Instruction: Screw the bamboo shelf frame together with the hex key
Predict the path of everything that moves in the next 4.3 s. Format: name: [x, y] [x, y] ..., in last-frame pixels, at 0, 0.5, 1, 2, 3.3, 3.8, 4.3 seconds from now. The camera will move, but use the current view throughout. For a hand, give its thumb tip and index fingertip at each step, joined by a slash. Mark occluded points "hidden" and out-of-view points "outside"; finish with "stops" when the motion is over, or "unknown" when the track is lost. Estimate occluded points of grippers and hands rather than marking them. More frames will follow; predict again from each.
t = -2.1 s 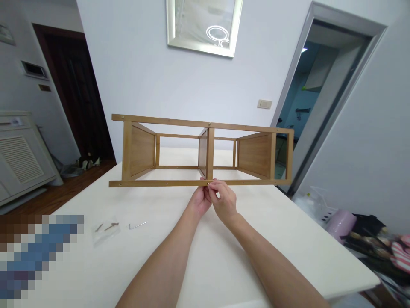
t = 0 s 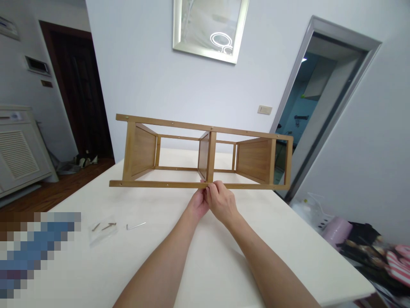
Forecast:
bamboo shelf frame: [208, 157] [207, 158] [208, 159] [208, 162] [207, 166] [207, 171] [206, 174]
left hand: [206, 180]/[210, 182] [206, 183]/[207, 183] [205, 182]/[208, 185] [205, 182]/[210, 186] [208, 194]/[207, 195] [195, 215]/[194, 215] [121, 213]/[126, 212]
right hand: [208, 188]/[209, 190] [204, 187]/[211, 191] [205, 187]/[209, 190] [204, 189]/[210, 194] [209, 197]/[208, 199] [205, 204]/[204, 204] [205, 206]/[204, 207]

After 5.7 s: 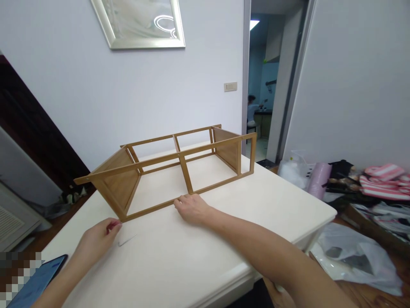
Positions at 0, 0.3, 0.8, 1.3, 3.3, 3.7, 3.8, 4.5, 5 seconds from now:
bamboo shelf frame: [183, 169] [183, 167] [184, 165] [182, 172] [162, 165] [160, 165] [161, 165] [161, 163] [163, 161]
small metal screw: hidden hidden [204, 179] hidden [236, 170] [236, 169] [235, 169] [237, 169] [240, 167]
left hand: [122, 225]/[122, 227] [180, 198]/[180, 203] [205, 178]/[206, 184] [204, 190]/[208, 189] [223, 177]/[227, 177] [224, 175]/[224, 171] [225, 175]/[224, 171] [225, 174]/[227, 170] [226, 172]/[227, 167]
right hand: [182, 206]/[179, 204] [181, 198]/[179, 196] [208, 178]/[204, 179] [248, 170]/[245, 171] [234, 168]/[233, 171] [235, 168]/[233, 170] [235, 168]/[233, 170] [238, 169]/[235, 170] [239, 167]/[236, 166]

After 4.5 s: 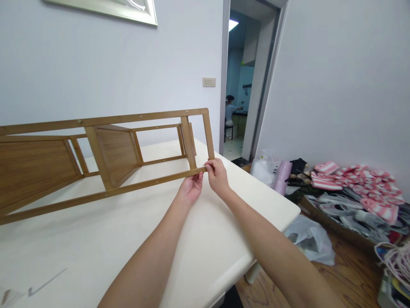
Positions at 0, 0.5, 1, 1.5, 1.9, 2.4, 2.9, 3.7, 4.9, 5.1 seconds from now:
right hand: [209, 165]/[206, 166] [210, 162]/[206, 162] [211, 160]/[208, 160] [208, 164]/[206, 163] [206, 169]/[202, 168] [202, 170]/[200, 172] [202, 168]/[198, 171] [201, 168]/[200, 172] [197, 166]/[202, 167] [200, 168]/[201, 171]

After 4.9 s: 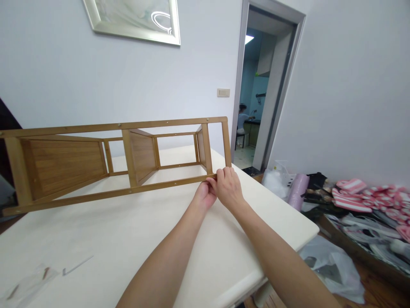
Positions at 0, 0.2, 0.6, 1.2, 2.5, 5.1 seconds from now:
bamboo shelf frame: [135, 157] [135, 158] [135, 157] [136, 157] [137, 158] [165, 163]
left hand: [214, 178]/[213, 173] [213, 177]/[213, 174] [213, 177]/[213, 174] [214, 177]/[215, 174] [215, 178]/[217, 176] [179, 243]/[180, 244]
right hand: [212, 176]/[216, 177] [215, 178]/[215, 180] [214, 177]/[216, 179] [216, 178]/[216, 181] [217, 178]/[215, 181] [206, 184]/[205, 186]

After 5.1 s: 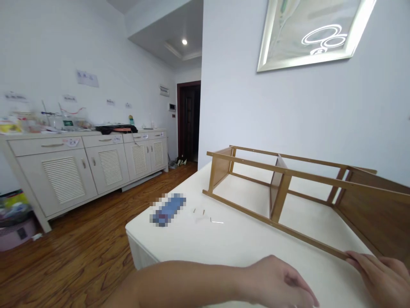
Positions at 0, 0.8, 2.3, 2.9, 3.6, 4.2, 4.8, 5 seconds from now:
bamboo shelf frame: [282, 190] [289, 201] [279, 196] [281, 195] [292, 198] [292, 198] [297, 201] [298, 200]
left hand: [318, 302]/[313, 303] [213, 219]/[214, 220] [216, 213]/[220, 209] [209, 208]/[216, 207] [205, 195]/[209, 194] [203, 192]/[208, 191] [214, 208]/[218, 208] [215, 208]/[219, 209]
right hand: [353, 255]/[344, 254] [350, 260]/[350, 259] [305, 255]/[308, 262] [248, 220]/[247, 216] [211, 213]/[209, 214] [201, 210]/[201, 208] [241, 214]/[237, 213] [241, 217]/[236, 216]

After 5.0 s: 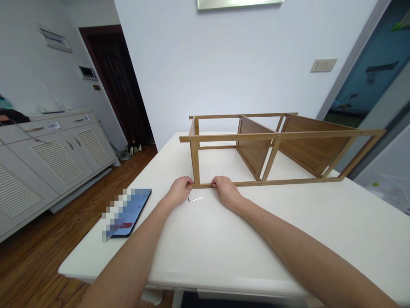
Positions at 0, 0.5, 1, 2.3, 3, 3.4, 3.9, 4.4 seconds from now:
bamboo shelf frame: [263, 151] [264, 151] [265, 151] [273, 134] [270, 129] stops
L-shaped hex key: [195, 199] [195, 199] [221, 211] [215, 212] stops
left hand: [189, 186]/[194, 185] [191, 193]/[193, 195] [215, 211]/[216, 213] [200, 167]/[202, 163] [200, 164]/[200, 160] stops
right hand: [217, 185]/[213, 185] [221, 188]/[213, 186] [218, 186]/[213, 186] [226, 165]/[220, 168] [212, 168]/[207, 163] [207, 167]/[203, 166] [204, 168]/[200, 168] [203, 168]/[200, 169]

